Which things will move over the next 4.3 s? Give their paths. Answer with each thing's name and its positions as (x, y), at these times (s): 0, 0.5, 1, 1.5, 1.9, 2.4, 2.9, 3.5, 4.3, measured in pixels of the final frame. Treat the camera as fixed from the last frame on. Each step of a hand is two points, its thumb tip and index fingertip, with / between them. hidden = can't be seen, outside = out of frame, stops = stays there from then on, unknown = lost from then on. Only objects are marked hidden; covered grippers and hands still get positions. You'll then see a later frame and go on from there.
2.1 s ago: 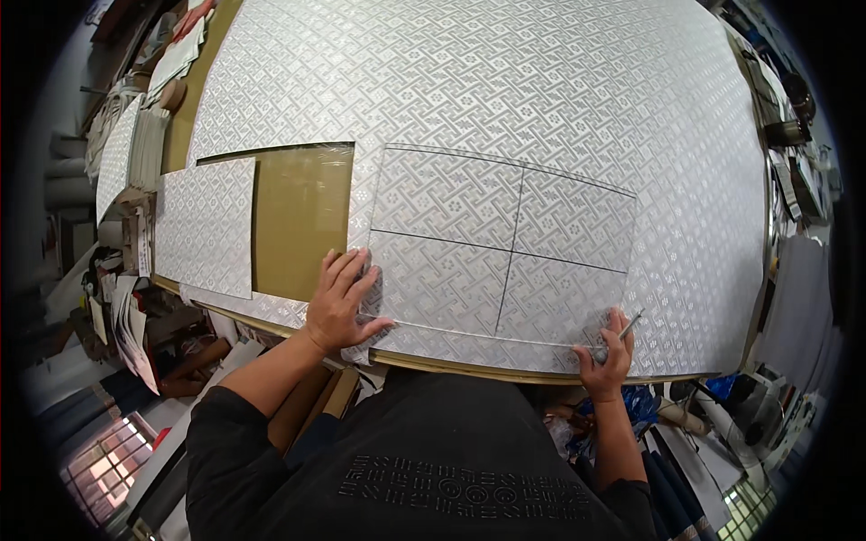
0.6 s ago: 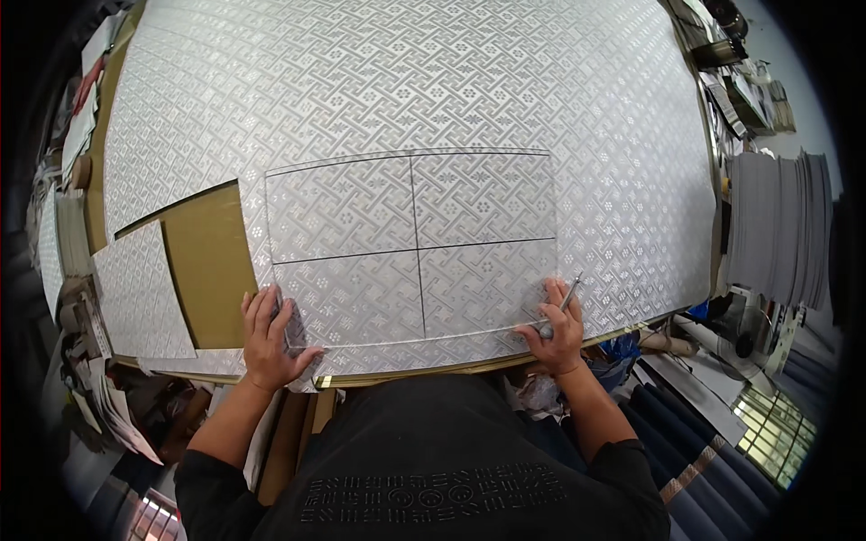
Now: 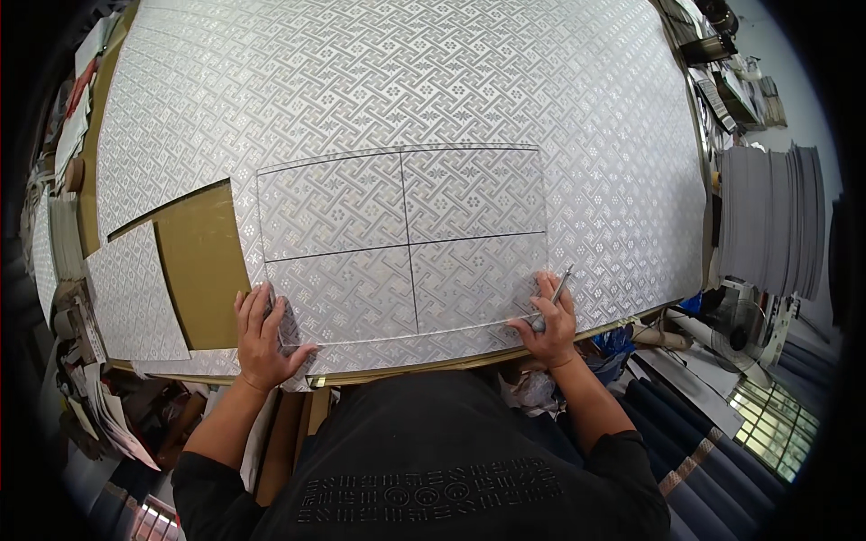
clear rectangular template with black cross lines: (409, 243) (404, 244) (403, 246) (410, 243) (433, 235) (425, 241) (415, 246) (407, 244) (413, 235)
right hand: (511, 319)/(538, 298) (507, 321)/(534, 300) (508, 322)/(535, 302) (510, 319)/(536, 297) (520, 315)/(543, 294) (519, 315)/(543, 295) (513, 321)/(539, 301) (508, 319)/(535, 299) (520, 304)/(541, 286)

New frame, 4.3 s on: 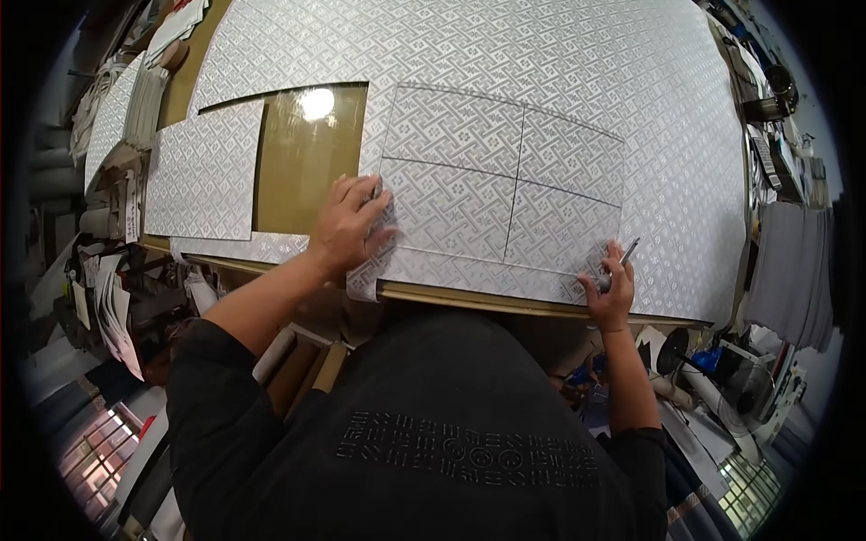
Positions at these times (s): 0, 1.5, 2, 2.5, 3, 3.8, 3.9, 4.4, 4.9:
gray utility knife: (621, 262) (623, 296) (623, 289) (632, 195) (633, 156) (571, 102) (568, 101) (474, 77) (426, 67)
left hand: (392, 229)/(387, 195) (442, 208)/(537, 189) unknown
right hand: (583, 275)/(606, 261) (620, 292)/(623, 287) (620, 282)/(624, 282) (624, 192)/(631, 194) (627, 152)/(631, 152) (569, 111)/(568, 103) (565, 109)/(565, 101) (472, 88)/(474, 81) (421, 78)/(420, 72)

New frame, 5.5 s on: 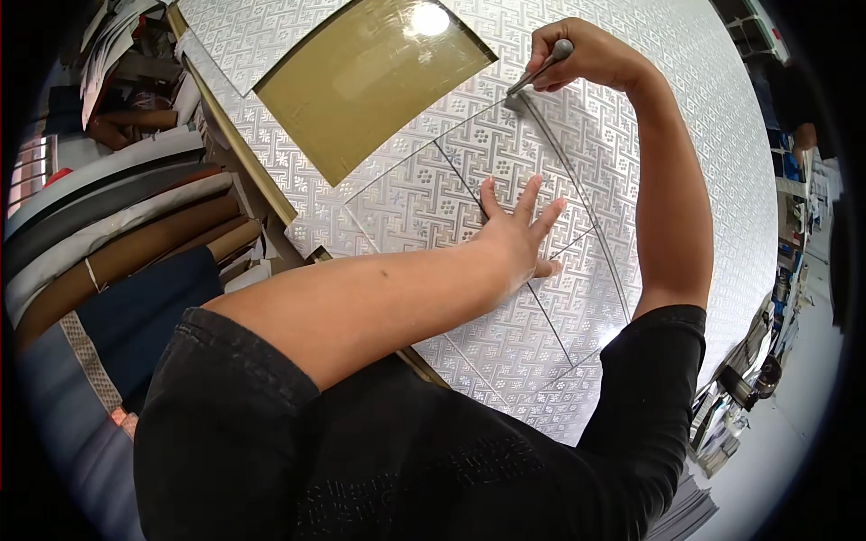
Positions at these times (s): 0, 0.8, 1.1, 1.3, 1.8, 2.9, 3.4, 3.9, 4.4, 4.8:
clear rectangular template with black cross lines: (514, 270) (523, 254) (529, 259) (525, 251) (523, 239) (522, 239) (521, 256) (525, 260) (529, 257) (519, 243)
gray utility knife: (540, 68) (602, 298) (533, 422) (527, 421) (529, 416) (473, 358) (436, 320) (356, 249) (480, 421) (519, 430)
left hand: (511, 281)/(555, 264) (554, 256)/(562, 203) (474, 234)/(561, 252) (456, 248)/(556, 246) (454, 255)/(557, 225) (455, 259)/(559, 225) (462, 287)/(560, 230) (466, 295)/(560, 230) (466, 294)/(561, 229) (448, 275)/(549, 217)
right hand: (533, 81)/(530, 74) (599, 303)/(607, 287) (535, 424)/(540, 416) (528, 425)/(533, 417) (520, 416)/(528, 411) (466, 358)/(472, 352) (428, 315)/(433, 308) (355, 251)/(358, 229) (463, 414)/(471, 413) (511, 427)/(513, 427)

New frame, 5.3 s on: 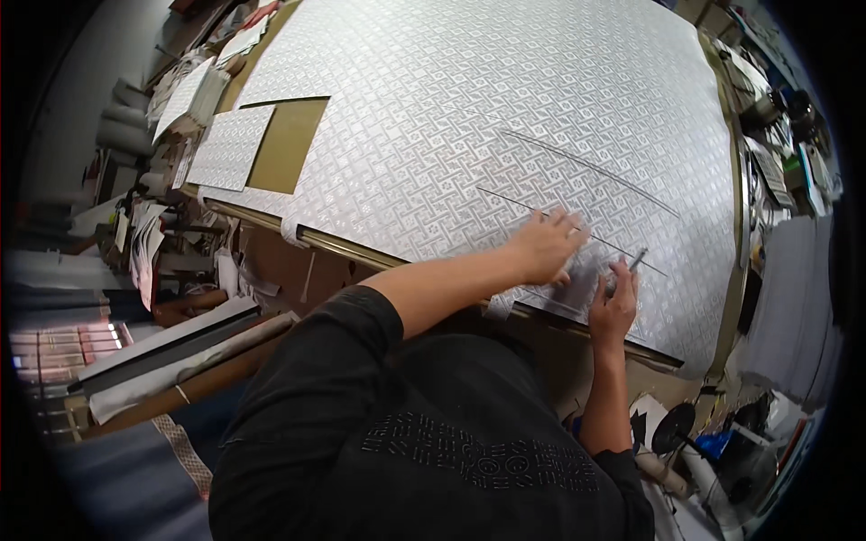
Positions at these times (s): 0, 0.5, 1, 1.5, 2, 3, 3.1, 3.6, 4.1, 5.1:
clear rectangular template with black cross lines: (568, 227) (637, 245) (628, 246) (621, 242) (626, 244) (621, 233) (628, 239) (628, 241) (624, 233) (620, 234)
gray utility knife: (628, 269) (682, 275) (570, 240) (576, 247) (592, 254) (564, 244) (569, 246) (689, 331) (696, 317) (686, 313)
rectangular piece of silver patterned fabric: (395, 183) (395, 183) (399, 179) (382, 176) (289, 133) (242, 152) stops
left hand: (558, 280)/(576, 222) (365, 182)/(342, 161) (359, 168)/(337, 154) (354, 152)/(340, 144) (271, 115)/(276, 120) (448, 216)/(451, 178) (489, 251)/(496, 207) (517, 275)/(521, 226) (520, 271)/(521, 221) (517, 270)/(518, 219)
right hand: (605, 277)/(613, 264) (662, 273)/(673, 263) (550, 249)/(559, 234) (552, 252)/(562, 238) (568, 257)/(579, 243) (543, 250)/(553, 236) (546, 251)/(557, 240) (672, 321)/(690, 314) (656, 322)/(685, 307) (651, 326)/(675, 311)

